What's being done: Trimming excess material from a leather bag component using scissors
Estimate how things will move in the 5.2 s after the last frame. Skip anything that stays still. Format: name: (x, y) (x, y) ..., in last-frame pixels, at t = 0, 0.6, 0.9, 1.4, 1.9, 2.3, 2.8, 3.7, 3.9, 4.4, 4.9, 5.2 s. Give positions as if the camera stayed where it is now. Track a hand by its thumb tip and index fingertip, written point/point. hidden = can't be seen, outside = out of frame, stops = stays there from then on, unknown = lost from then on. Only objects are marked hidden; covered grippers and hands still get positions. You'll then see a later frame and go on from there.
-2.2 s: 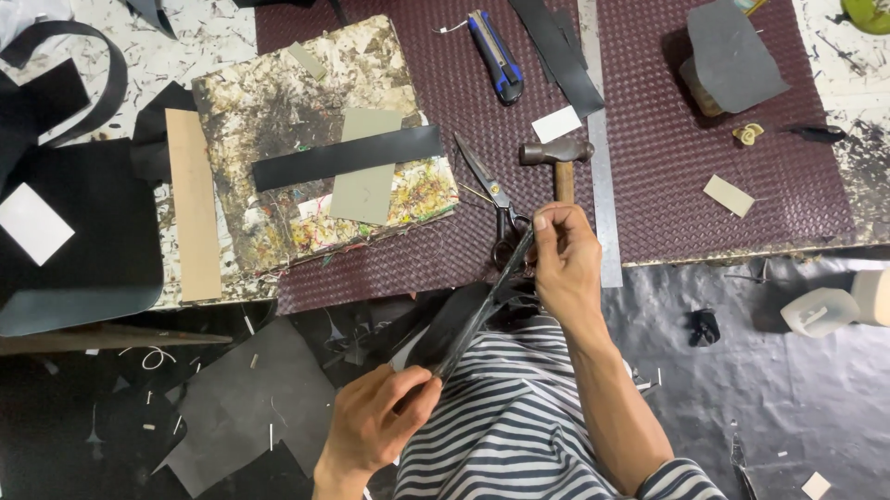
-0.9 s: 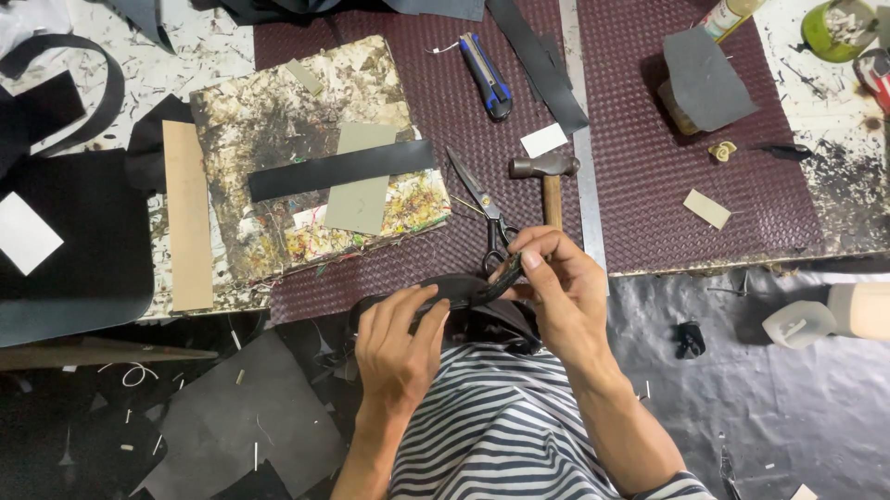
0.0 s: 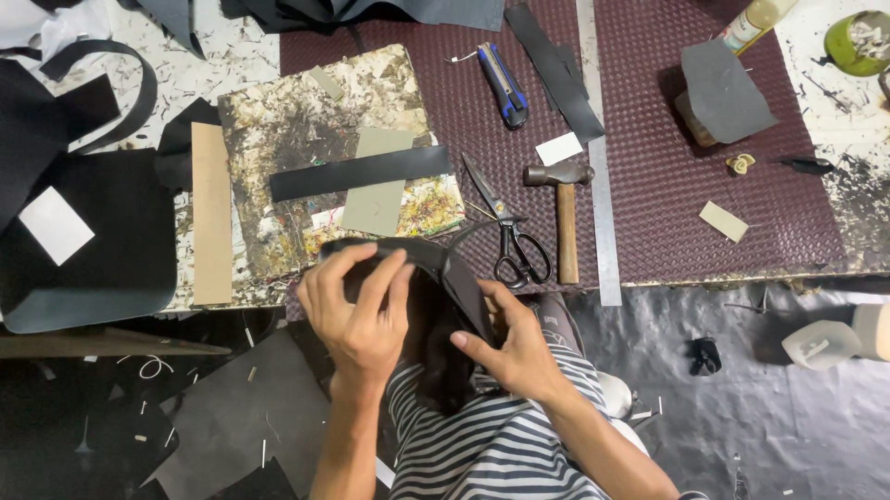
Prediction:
black leather bag component: (434, 299) (403, 291) (400, 292) (399, 290) (404, 300) (404, 304) (409, 302) (370, 248) (362, 249) (403, 267) (402, 253) (391, 261)
left hand: (404, 264)/(400, 263) (433, 317)/(433, 289) (447, 323)/(430, 290) (455, 317)/(434, 294) (462, 327)/(452, 314) (442, 315)/(447, 330) (449, 305)/(449, 325) (414, 222)/(410, 250) (422, 221)/(421, 256) (430, 242)/(426, 239) (424, 249)/(426, 263) (427, 254)/(441, 272)
right hand: (453, 340)/(461, 284) (459, 337)/(456, 292) (455, 339)/(453, 289) (459, 326)/(457, 303) (463, 304)/(459, 304) (467, 310)/(464, 308) (459, 306)/(455, 301) (436, 214)/(441, 214) (427, 227)/(428, 226) (438, 207)/(442, 203) (433, 234)/(434, 232) (440, 231)/(437, 230)

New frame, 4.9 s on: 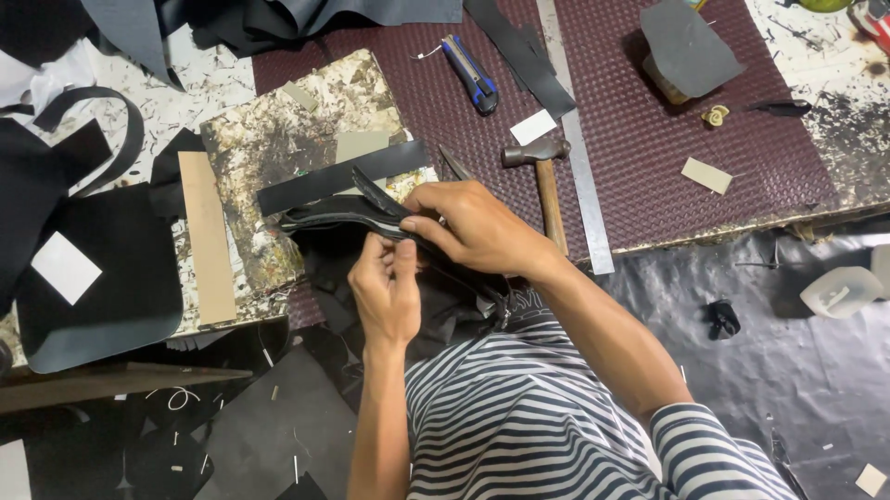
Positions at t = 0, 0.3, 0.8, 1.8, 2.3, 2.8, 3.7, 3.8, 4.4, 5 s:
black leather bag component: (382, 243) (374, 253) (375, 254) (374, 263) (379, 265) (381, 260) (377, 269) (384, 258) (378, 272) (387, 257)
left hand: (403, 237)/(410, 251) (409, 242)/(426, 258) (422, 242)/(429, 262) (410, 256)/(418, 265) (427, 252)/(433, 261) (415, 251)/(421, 253) (434, 269)/(437, 274) (428, 272)/(433, 274) (435, 254)/(446, 267) (439, 263)/(451, 278)
right hand: (408, 220)/(410, 218) (415, 217)/(413, 217) (435, 242)/(428, 237) (440, 255)/(435, 246) (443, 237)/(441, 237) (456, 222)/(444, 238) (449, 258)/(456, 260) (464, 231)/(465, 235) (451, 251)/(449, 245) (482, 203)/(480, 201)

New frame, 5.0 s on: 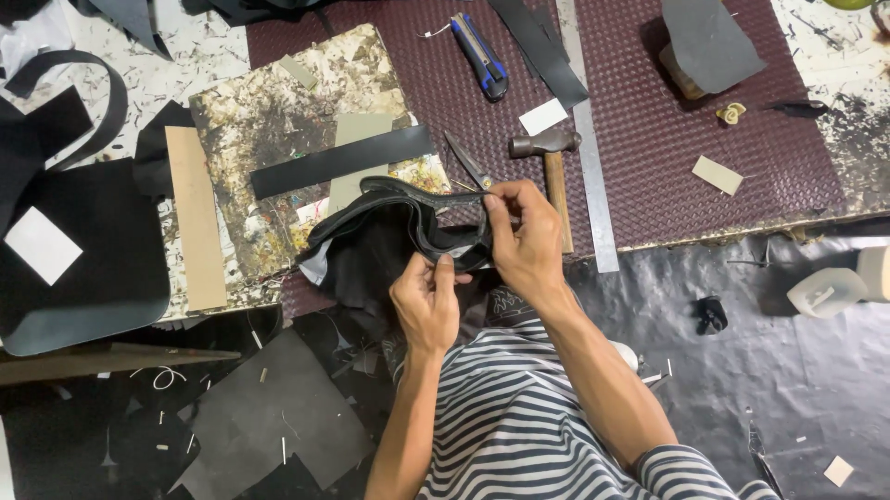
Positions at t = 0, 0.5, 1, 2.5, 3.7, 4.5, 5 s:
black leather bag component: (389, 250) (379, 262) (380, 266) (402, 270) (312, 291) (357, 283) (380, 270)
left hand: (444, 258)/(455, 274) (415, 252)/(425, 261) (454, 261)/(461, 269) (392, 272)/(400, 263) (338, 332)/(333, 310) (401, 296)/(370, 258) (394, 274)/(339, 243)
right hand: (491, 198)/(489, 195) (460, 237)/(454, 233) (466, 254)/(466, 253) (470, 278)/(472, 208) (504, 313)/(475, 241) (457, 277)/(436, 255) (462, 285)/(439, 251)

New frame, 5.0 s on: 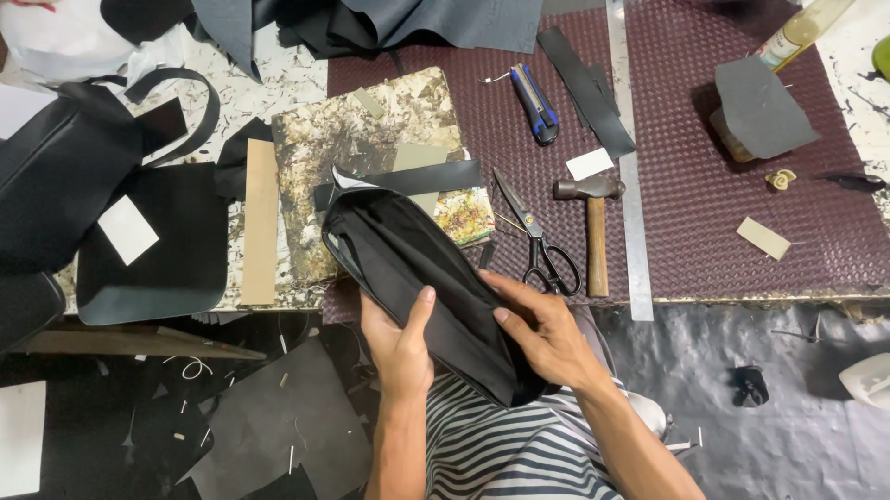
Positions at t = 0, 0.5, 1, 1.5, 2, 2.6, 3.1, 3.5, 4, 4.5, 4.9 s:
black leather bag component: (424, 285) (446, 290) (430, 262) (426, 258) (395, 261) (398, 259) (426, 283) (430, 284) (431, 287) (429, 286) (423, 286)
black-handled scissors: (534, 231) (534, 231) (534, 231) (534, 231) (534, 272) (489, 257) (475, 265) (477, 275) (478, 279) (469, 278) (468, 275)
left hand: (436, 290)/(390, 256) (401, 298)/(295, 284) (350, 261)/(338, 260) (350, 241)/(340, 222) (480, 246)/(475, 211) (472, 223)/(464, 195) (449, 217)/(448, 206) (456, 218)/(444, 204) (457, 219)/(441, 206) (454, 217)/(440, 205) (453, 210)/(443, 196)
right hand: (499, 309)/(481, 274) (509, 282)/(498, 276) (523, 226)/(523, 193) (546, 289)/(558, 269) (569, 340)/(556, 335) (527, 315)/(513, 353) (507, 310)/(495, 354) (503, 315)/(477, 355) (507, 315)/(474, 351) (488, 318)/(463, 351) (472, 313)/(457, 344)

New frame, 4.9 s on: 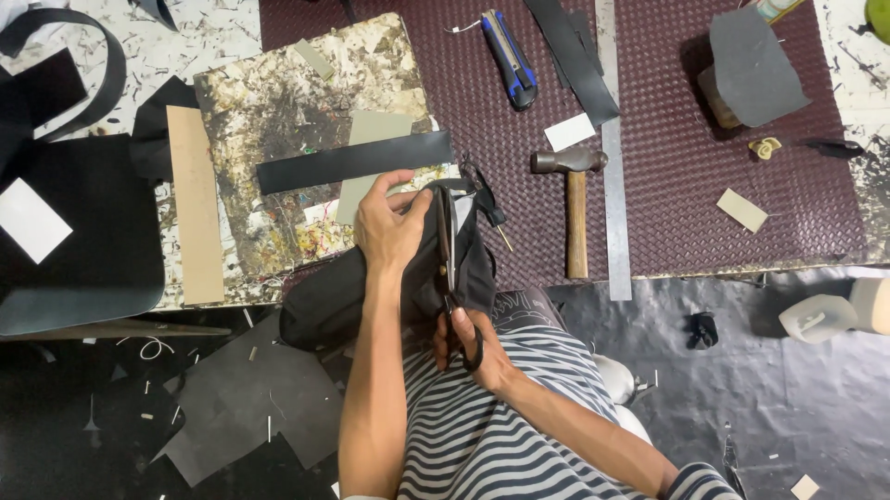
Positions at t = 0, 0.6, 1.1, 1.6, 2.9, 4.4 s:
black-handled scissors: (448, 278) (467, 272) (478, 272) (461, 275) (461, 257) (455, 243)
right hand: (452, 306)/(436, 337) (480, 305)/(453, 344) (494, 299)/(460, 341) (452, 312)/(444, 349) (463, 311)/(469, 343) (461, 308)/(467, 345)

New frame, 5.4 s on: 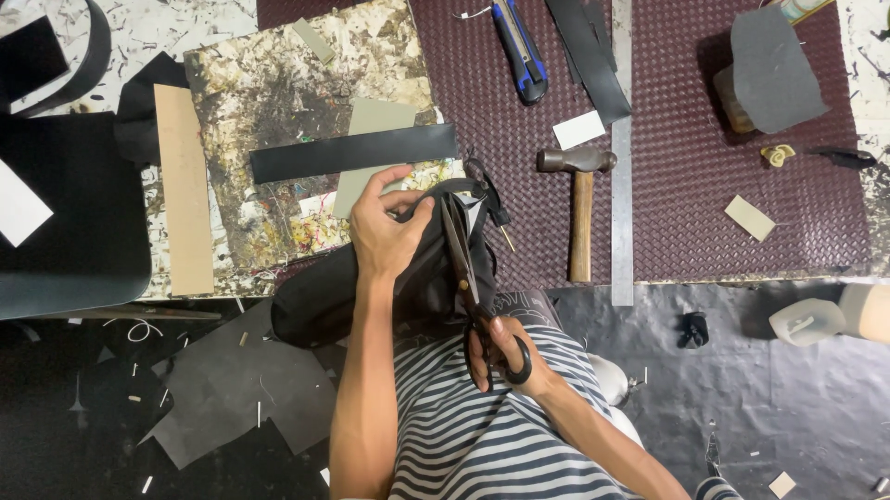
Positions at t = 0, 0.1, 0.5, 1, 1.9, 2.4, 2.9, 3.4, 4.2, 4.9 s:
black leather bag component: (396, 278) (396, 278) (397, 279) (395, 279) (395, 278) (386, 279) (373, 255) (369, 252) (364, 258) (361, 258)
black-handled scissors: (467, 289) (467, 289) (467, 285) (465, 289) (468, 283) (464, 272) (485, 283) (487, 273) (483, 261) (501, 265)
left hand: (428, 204)/(412, 173) (427, 204)/(412, 172) (428, 206)/(412, 175) (428, 207)/(410, 171) (430, 206)/(413, 177) (434, 208)/(417, 183) (447, 190)/(436, 175) (428, 223)/(443, 199) (429, 219)/(440, 194) (424, 216)/(441, 193)
right hand: (495, 317)/(473, 361) (496, 315)/(474, 360) (490, 312)/(469, 353) (495, 317)/(475, 362) (505, 302)/(483, 347) (464, 305)/(473, 344) (498, 310)/(491, 352) (525, 289)/(528, 337) (514, 274)/(512, 326) (537, 278)/(539, 326)

